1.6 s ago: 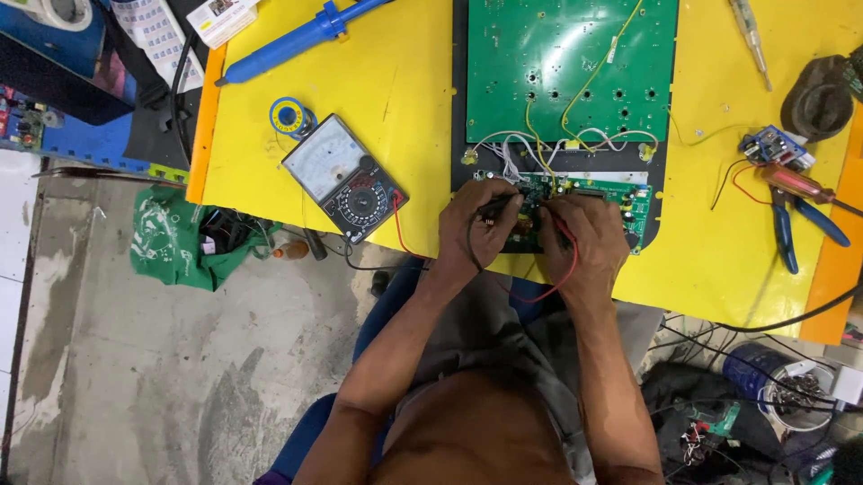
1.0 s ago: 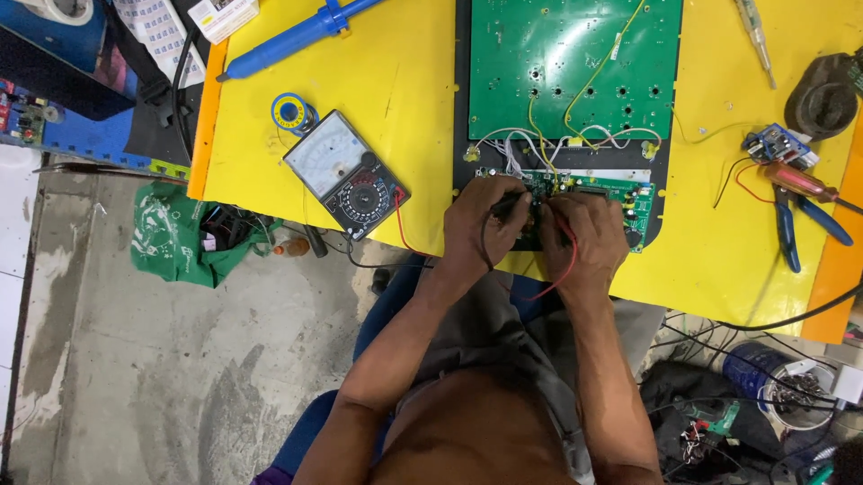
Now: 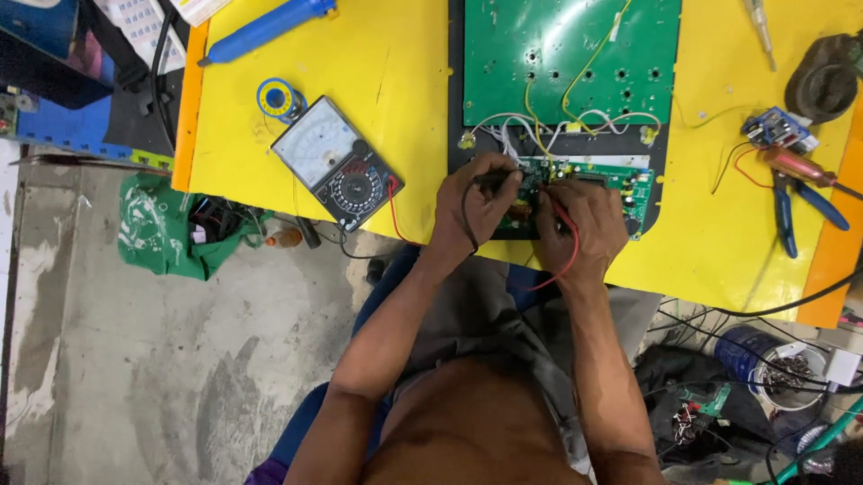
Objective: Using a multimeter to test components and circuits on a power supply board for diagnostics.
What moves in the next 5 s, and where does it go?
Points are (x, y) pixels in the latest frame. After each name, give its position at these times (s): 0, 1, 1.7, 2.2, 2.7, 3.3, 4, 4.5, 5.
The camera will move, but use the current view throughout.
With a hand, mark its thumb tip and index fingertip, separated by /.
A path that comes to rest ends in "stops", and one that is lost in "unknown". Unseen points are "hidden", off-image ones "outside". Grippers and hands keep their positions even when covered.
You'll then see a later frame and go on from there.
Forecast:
black multimeter probe: (491, 179) (508, 202) (509, 200) (477, 193) stops
red multimeter probe: (561, 213) (553, 205) (554, 207) (559, 207) (558, 209) (553, 207) (558, 211) (575, 198) (572, 185)
left hand: (520, 178)/(514, 167) (526, 187)/(512, 169) (540, 199)/(523, 177) (484, 193)/(484, 166) (494, 189)/(492, 169) (482, 186)/(487, 174) (497, 191)/(495, 173) (508, 187)/(501, 184) (508, 194)/(497, 166)
right hand: (540, 191)/(547, 191) (539, 186)/(543, 187) (535, 187)/(542, 188) (538, 186)/(542, 183) (535, 188)/(542, 182) (535, 187)/(540, 184) (536, 188)/(540, 185) (546, 180)/(553, 177) (542, 178)/(550, 174)

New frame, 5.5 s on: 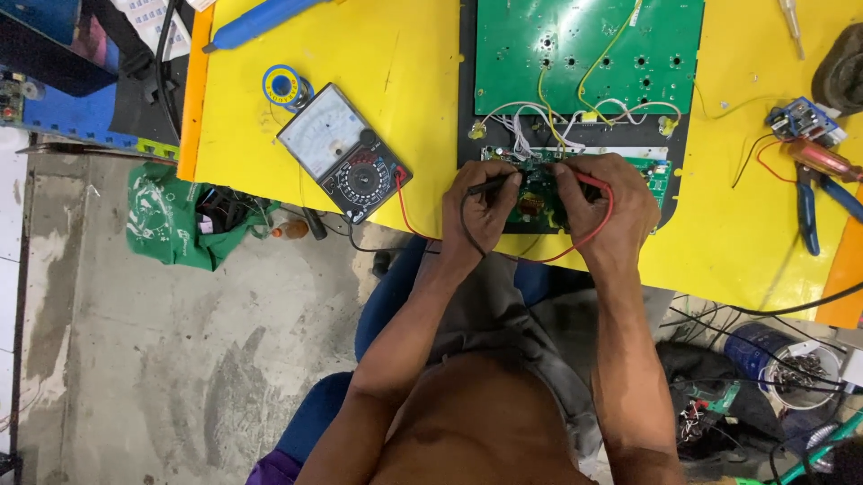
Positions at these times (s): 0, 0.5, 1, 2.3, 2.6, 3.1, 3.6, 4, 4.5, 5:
black multimeter probe: (487, 186) (486, 186) (487, 186) (485, 186) (485, 186) (455, 197) (452, 188) stops
red multimeter probe: (585, 179) (587, 179) (595, 169) (591, 170) (592, 170) (594, 177) (556, 174) stops
left hand: (505, 182)/(503, 152) (508, 192)/(497, 151) (520, 188)/(503, 154) (515, 179)/(500, 150) (509, 178)/(495, 148) (491, 186)/(487, 173) (481, 179)/(477, 166) (480, 176)/(474, 157) (487, 183)/(479, 163) (483, 191)/(478, 167)
right hand: (558, 170)/(562, 168) (558, 168)/(564, 166) (564, 165)/(576, 164) (562, 162)/(567, 161) (563, 163)/(569, 161) (564, 164)/(573, 162) (526, 167)/(533, 158) stops

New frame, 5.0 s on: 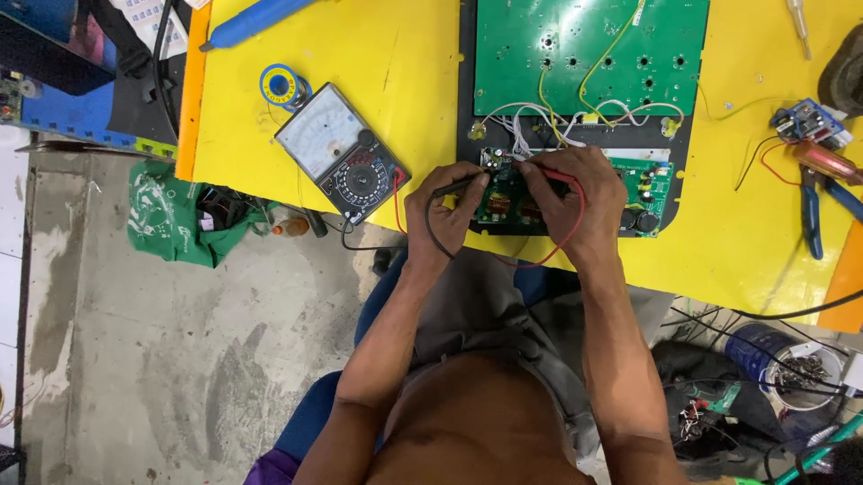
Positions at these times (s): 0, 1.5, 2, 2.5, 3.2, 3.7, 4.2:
black multimeter probe: (453, 186) (452, 188) (464, 196) stops

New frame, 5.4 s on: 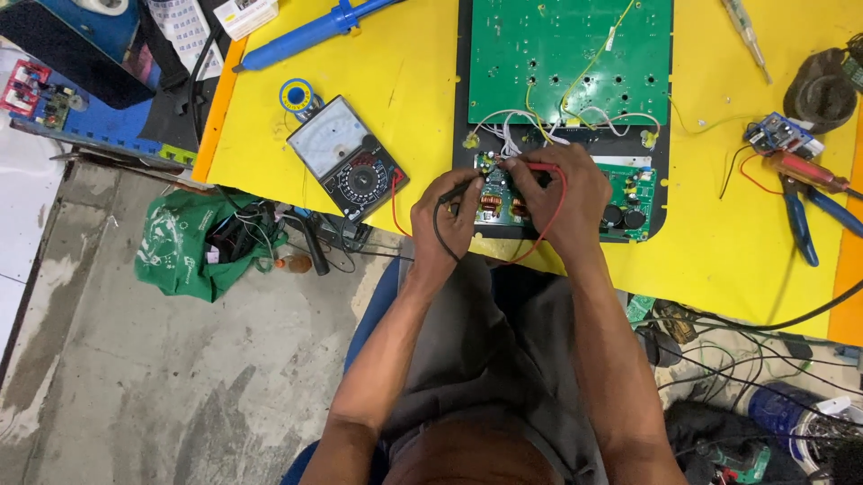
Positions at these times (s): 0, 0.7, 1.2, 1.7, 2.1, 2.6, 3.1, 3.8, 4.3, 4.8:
right hand: (502, 161)/(519, 158) (505, 163)/(521, 161) (505, 159)/(518, 157) (518, 151)/(524, 147) (513, 157)/(524, 150) (512, 156)/(524, 150) (513, 153)/(523, 149) (510, 154)/(520, 148) (514, 157)/(524, 153) (515, 160)/(520, 157)

